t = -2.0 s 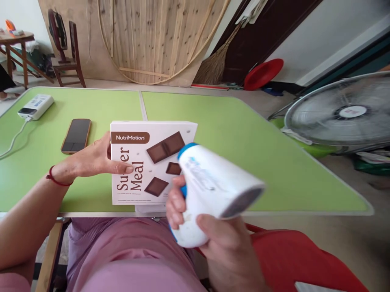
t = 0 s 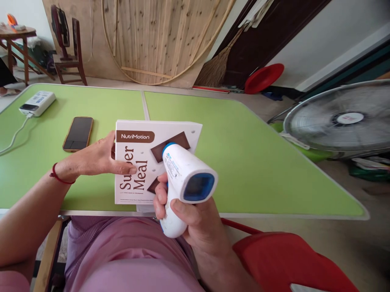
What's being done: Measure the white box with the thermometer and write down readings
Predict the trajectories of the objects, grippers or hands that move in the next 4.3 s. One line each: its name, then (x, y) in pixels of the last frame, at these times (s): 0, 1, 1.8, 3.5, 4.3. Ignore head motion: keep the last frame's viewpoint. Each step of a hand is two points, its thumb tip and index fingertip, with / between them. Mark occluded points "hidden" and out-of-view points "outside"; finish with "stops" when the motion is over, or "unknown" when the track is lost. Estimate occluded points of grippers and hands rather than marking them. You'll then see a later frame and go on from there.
white Super Meal box: (154, 162) (135, 124) (138, 125) stops
white and blue infrared thermometer: (183, 185) (192, 165) (203, 169) stops
black pen: hidden (169, 167) (181, 163) (202, 205) (202, 205)
left hand: (142, 176)/(144, 156) (123, 142)/(115, 114) (135, 147)/(124, 141) (142, 195)/(149, 199) (142, 197)/(149, 197)
right hand: (165, 202)/(156, 193) (198, 171)/(190, 157) (182, 171)/(168, 160) (165, 194)/(164, 198) (166, 194)/(164, 198)

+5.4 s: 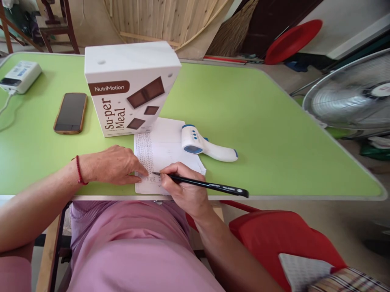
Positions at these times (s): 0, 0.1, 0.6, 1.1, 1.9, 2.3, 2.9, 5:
white and blue infrared thermometer: (206, 147) (206, 147) (206, 147) (206, 147) (206, 147) (206, 147) (206, 147) (191, 142)
black pen: (200, 183) (201, 183) (205, 183) (203, 184) (202, 183) (202, 183) (209, 185) (174, 152)
left hand: (137, 179)/(145, 179) (137, 179)/(145, 179) (137, 178)/(145, 179) (137, 178)/(145, 179) (137, 179)/(145, 178) (137, 178)/(145, 178) (137, 186)/(138, 186) unknown
right hand: (164, 174)/(162, 179) (164, 174)/(163, 179) (166, 173)/(165, 179) (165, 174)/(164, 179) (165, 174)/(164, 179) (165, 174)/(163, 179) (174, 164)/(168, 164) (193, 151)/(186, 138)

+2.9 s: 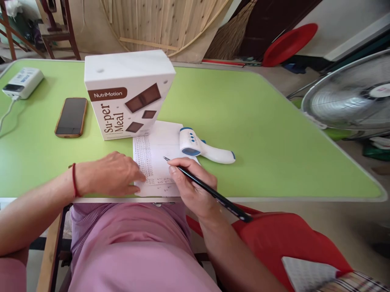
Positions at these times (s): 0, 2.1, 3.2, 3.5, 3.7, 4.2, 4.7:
white Super Meal box: (128, 99) hidden (140, 133) stops
white and blue infrared thermometer: (204, 149) (190, 144) (168, 157) (164, 156) stops
black pen: (206, 187) (171, 155) stops
right hand: (172, 166)/(167, 166) (192, 153)/(185, 140) (144, 177)/(147, 169) (140, 175)/(147, 176) (139, 174)/(149, 183) (140, 173)/(150, 180) (136, 173)/(143, 162)

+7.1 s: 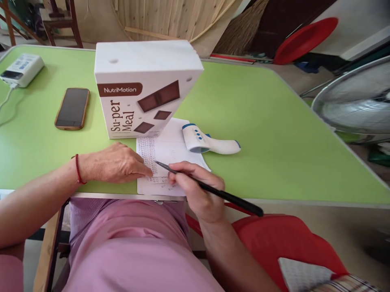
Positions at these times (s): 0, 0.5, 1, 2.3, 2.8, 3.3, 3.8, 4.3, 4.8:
right hand: (177, 173)/(170, 170) (167, 177)/(169, 183) (165, 176)/(168, 184) (166, 176)/(169, 183) (168, 176)/(170, 182) (167, 176)/(170, 183) (170, 174)/(172, 182) stops

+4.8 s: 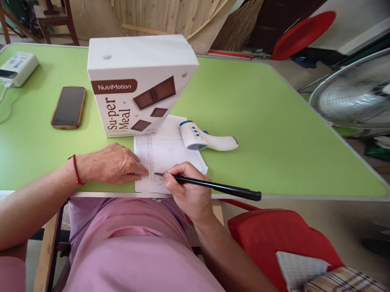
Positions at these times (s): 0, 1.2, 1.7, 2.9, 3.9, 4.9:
white Super Meal box: (138, 90) (138, 90) (138, 90) (142, 124) (146, 132) (146, 132)
white and blue infrared thermometer: (205, 140) (205, 140) (205, 140) (238, 165) (177, 160) (179, 160)
black pen: (207, 184) (211, 195) (174, 169) hidden hidden hidden
right hand: (167, 172)/(168, 180) (178, 167)/(173, 163) (181, 157)/(162, 150) (186, 180)/(172, 158) (144, 175)/(146, 169) (145, 175)/(148, 172)

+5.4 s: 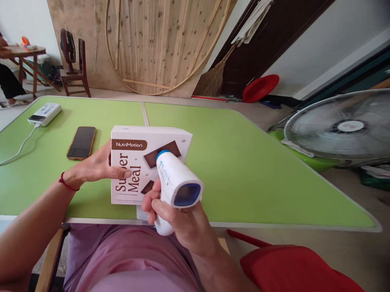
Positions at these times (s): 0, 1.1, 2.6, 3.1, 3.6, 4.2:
white Super Meal box: (148, 165) (146, 163) (146, 162) (131, 104) (136, 120) (152, 131)
white and blue infrared thermometer: (174, 188) (200, 168) (205, 171) stops
black pen: hidden (181, 209) (177, 189) (169, 177) (169, 184) (172, 210)
stack of paper record sheets: (170, 206) (170, 206) (170, 206) (164, 184) (164, 189) (165, 215)
left hand: (133, 176)/(140, 147) (134, 182)/(142, 159) (130, 179)/(137, 158) (127, 129)/(115, 104) (129, 135)/(123, 119) (136, 149)/(129, 133)
right hand: (148, 201)/(150, 203) (204, 177)/(193, 162) (163, 171)/(160, 165) (155, 176)/(155, 169) (154, 182)/(153, 176) (156, 203)/(155, 195)

